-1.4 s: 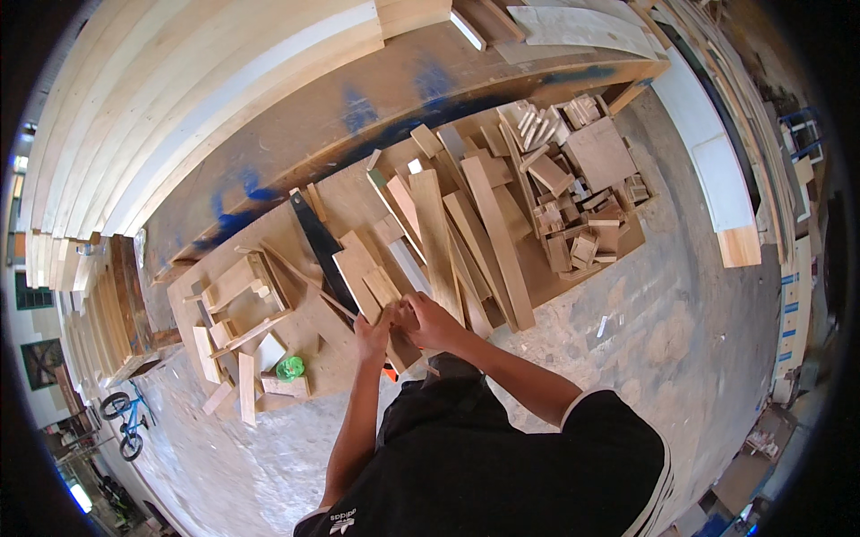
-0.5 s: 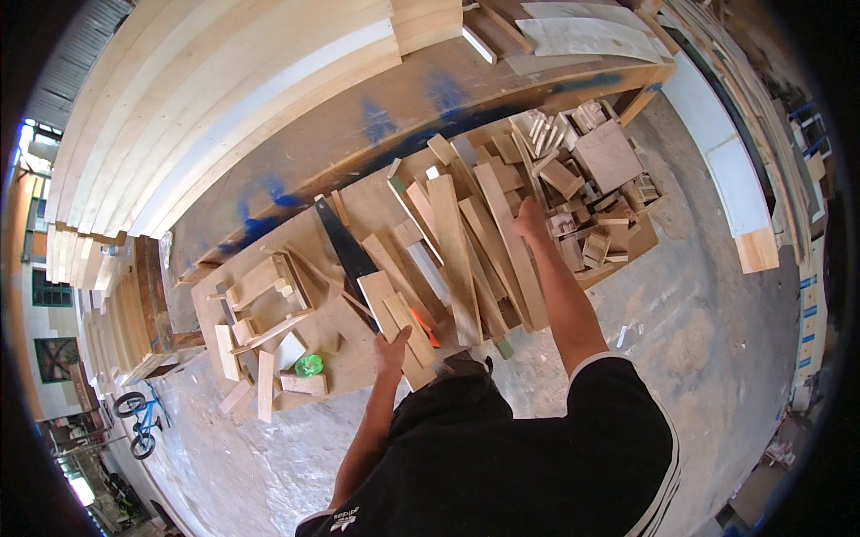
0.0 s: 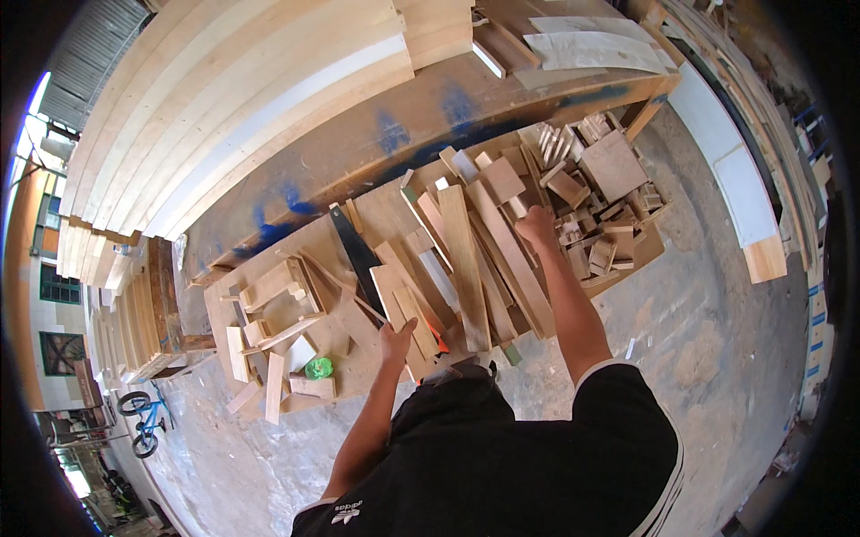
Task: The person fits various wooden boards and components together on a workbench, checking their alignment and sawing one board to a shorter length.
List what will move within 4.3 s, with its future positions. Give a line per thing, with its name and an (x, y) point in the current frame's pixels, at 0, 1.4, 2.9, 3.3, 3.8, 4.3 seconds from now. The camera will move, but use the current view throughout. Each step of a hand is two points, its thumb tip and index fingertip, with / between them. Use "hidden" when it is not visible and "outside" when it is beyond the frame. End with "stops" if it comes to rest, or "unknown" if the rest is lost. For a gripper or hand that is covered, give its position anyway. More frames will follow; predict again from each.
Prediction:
pale pinkish wooden board: (400, 320) (342, 336) hidden hidden (389, 302) (389, 302)
wide tan wooden board: (413, 283) (437, 289) (400, 285) (415, 293) (373, 331) (260, 339)
short narrow wooden slat: (417, 322) hidden hidden hidden (426, 304) (426, 304)
left hand: (415, 319)/(409, 319) (343, 346)/(348, 339) (374, 310)/(373, 303) (389, 322)/(372, 304) (351, 358)/(348, 340) (216, 360)/(235, 349)
right hand: (521, 225)/(531, 215) (438, 320)/(444, 319) (432, 309)/(420, 318) (416, 337)/(419, 317) (377, 394)/(371, 369) (309, 382)/(309, 378)

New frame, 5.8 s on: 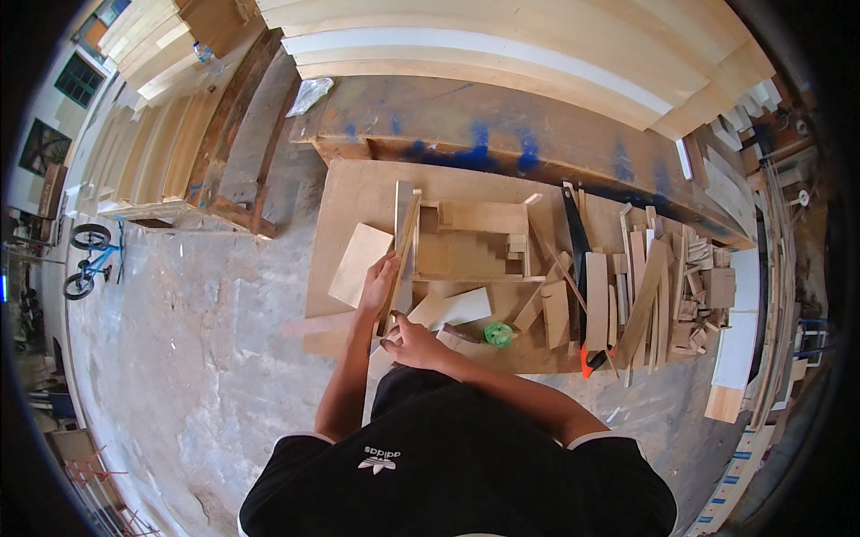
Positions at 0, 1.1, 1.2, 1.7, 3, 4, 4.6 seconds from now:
wide tan wooden board: (400, 262) (406, 261) (406, 262) (406, 261) (379, 261) stops
right hand: (385, 342)/(395, 313) (397, 328)/(412, 308) (397, 327)/(412, 309) (398, 327)/(412, 309) (385, 320)/(402, 306) stops

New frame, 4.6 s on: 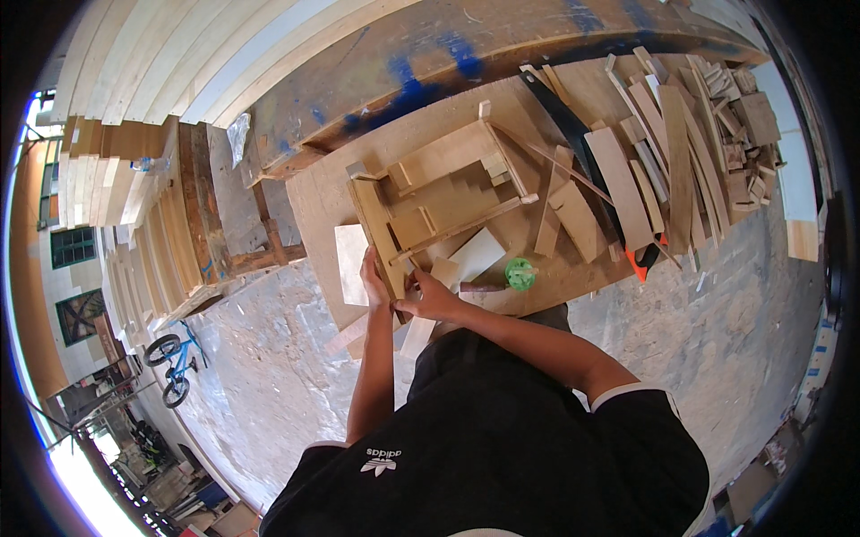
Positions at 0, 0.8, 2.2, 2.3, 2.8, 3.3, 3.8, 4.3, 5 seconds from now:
wide tan wooden board: (379, 243) (362, 292) (710, 177) (710, 173) (707, 164) (711, 172) stops
left hand: (368, 249)/(384, 243) (363, 306)/(367, 289) (469, 257)/(488, 282) (509, 239)/(523, 268) (614, 188)/(574, 166) (594, 183)/(585, 190) (592, 187)/(585, 192) (597, 188)/(590, 192) (593, 175)/(588, 178)
right hand: (396, 305)/(407, 284) (413, 345)/(413, 315) (701, 207)/(715, 209) (698, 201)/(713, 203) (690, 196)/(705, 195) (680, 103)/(683, 94) (675, 93)/(678, 84) (674, 89)/(684, 80) (642, 190)/(649, 171)

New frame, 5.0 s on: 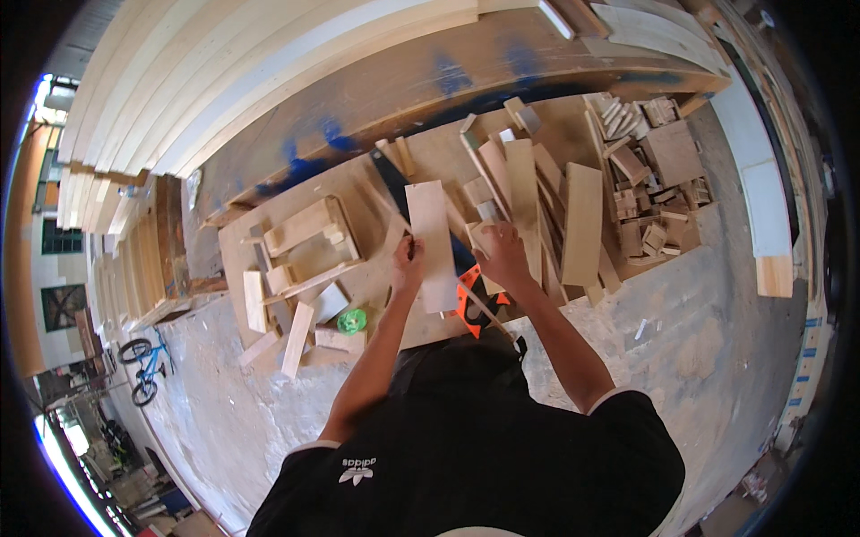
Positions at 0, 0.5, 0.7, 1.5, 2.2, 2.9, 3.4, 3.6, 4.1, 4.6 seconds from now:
pale pinkish wooden board: (433, 247) (345, 283) (318, 312) (312, 292) (315, 285) stops
left hand: (422, 240)/(422, 242) (361, 286)/(361, 279) (333, 310)/(339, 297) (310, 288)/(327, 287) (310, 283)/(330, 281) (307, 278)/(327, 277) unknown
right hand: (479, 252)/(487, 232) (402, 315)/(375, 277) (378, 320)/(359, 301) (366, 285)/(360, 275) (372, 281)/(373, 267) stops

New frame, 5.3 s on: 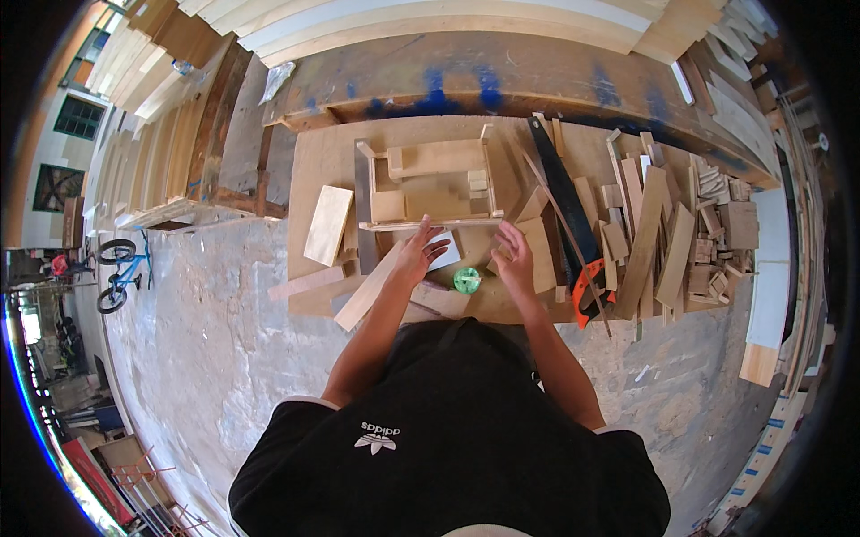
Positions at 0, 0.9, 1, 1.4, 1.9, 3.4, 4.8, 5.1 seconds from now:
pale pinkish wooden board: (434, 224) (435, 223) (435, 224) (435, 222) (436, 223) (434, 225) (457, 246) (437, 262)
thin pencil: hidden hidden hidden hidden hidden (476, 224) (507, 277) (475, 235)
left hand: (424, 219)/(434, 227) (424, 217)/(434, 225) (423, 217)/(434, 225) (423, 216)/(431, 223) (427, 221)/(435, 231) (484, 227)/(483, 219) (509, 274)/(511, 256) (494, 243)/(485, 229)
right hand: (494, 252)/(502, 224) (499, 240)/(503, 223) (498, 240)/(501, 223) (497, 244)/(500, 223) (497, 245)/(501, 224) (496, 249)/(499, 226) (530, 270)/(537, 260) (521, 284)/(527, 272)

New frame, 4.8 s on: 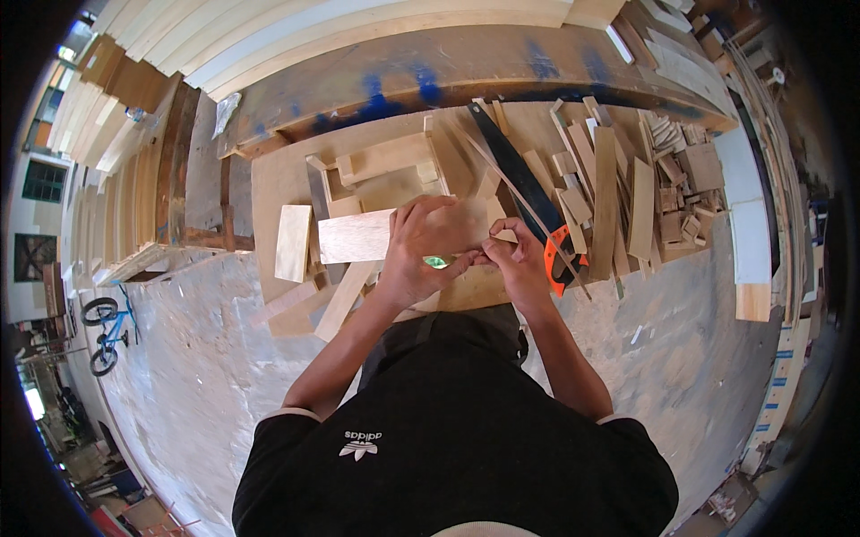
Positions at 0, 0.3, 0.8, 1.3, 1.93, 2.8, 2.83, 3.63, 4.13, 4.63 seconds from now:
pale pinkish wooden board: (410, 232) (394, 251) (392, 266) (402, 259) (406, 244) stops
thin pencil: (464, 252) (424, 216) (425, 225) (439, 232) (478, 220) hidden hidden hidden hidden hidden
left hand: (465, 249)/(464, 231) (443, 220)/(433, 209) (444, 227)/(428, 226) (449, 231)/(436, 231) (341, 249)/(339, 252) (348, 250)/(358, 257) stops
right hand: (487, 243)/(493, 233) (480, 257)/(484, 245) (472, 266)/(476, 252) (461, 238)/(459, 236) (464, 223)/(457, 224) (455, 218)/(450, 224) stops

